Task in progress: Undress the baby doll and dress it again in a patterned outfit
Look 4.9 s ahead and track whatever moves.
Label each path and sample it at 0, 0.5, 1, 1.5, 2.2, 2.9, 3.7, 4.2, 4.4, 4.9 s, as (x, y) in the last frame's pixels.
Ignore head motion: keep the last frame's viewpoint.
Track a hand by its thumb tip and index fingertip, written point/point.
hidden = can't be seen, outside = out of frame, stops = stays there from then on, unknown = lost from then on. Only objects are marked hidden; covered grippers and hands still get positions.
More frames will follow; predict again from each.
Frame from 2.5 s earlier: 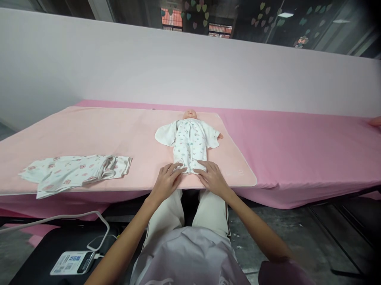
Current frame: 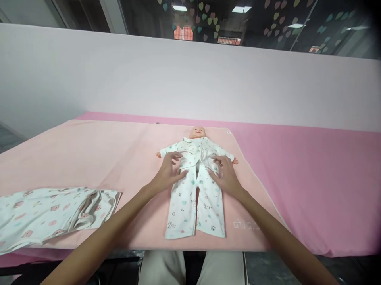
left hand: (188, 169)/(185, 156) (177, 173)/(175, 172) (176, 179)/(172, 182) (195, 168)/(195, 165) (198, 152)/(191, 155) (201, 154)/(198, 156) (197, 155)/(197, 156) (197, 156)/(198, 157) (199, 156)/(196, 159) (201, 155)/(196, 158)
right hand: (209, 169)/(209, 158) (218, 175)/(217, 172) (221, 179)/(231, 181) (197, 167)/(206, 164) (198, 153)/(206, 157) (201, 150)/(202, 154) (200, 156)/(200, 154) (197, 158)/(201, 154) (195, 158)/(203, 156) (201, 157)/(203, 157)

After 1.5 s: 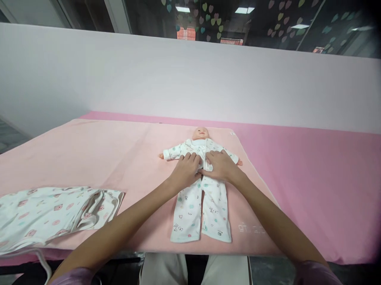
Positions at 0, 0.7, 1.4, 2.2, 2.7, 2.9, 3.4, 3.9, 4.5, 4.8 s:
left hand: (199, 169)/(200, 166) (202, 153)/(195, 155) (205, 154)/(202, 156) (202, 156)/(201, 157) (201, 157)/(202, 158) (203, 156)/(200, 160) stops
right hand: (202, 168)/(211, 165) (202, 154)/(210, 158) (206, 150)/(206, 154) (204, 157)/(205, 154) (201, 159)/(206, 155) (199, 158)/(207, 157) (206, 158)/(207, 158) stops

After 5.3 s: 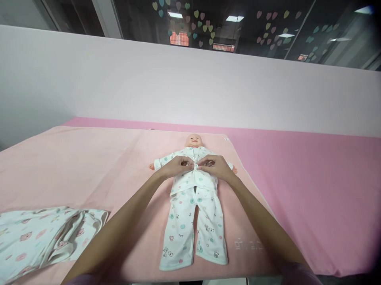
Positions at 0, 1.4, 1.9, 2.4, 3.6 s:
left hand: (195, 167)/(195, 169) (200, 168)/(196, 170) (197, 166)/(196, 168) (199, 167)/(196, 167) (196, 155)/(194, 158)
right hand: (198, 168)/(198, 165) (197, 169)/(202, 167) (201, 167)/(199, 164) (201, 168)/(200, 165) (200, 152)/(199, 151)

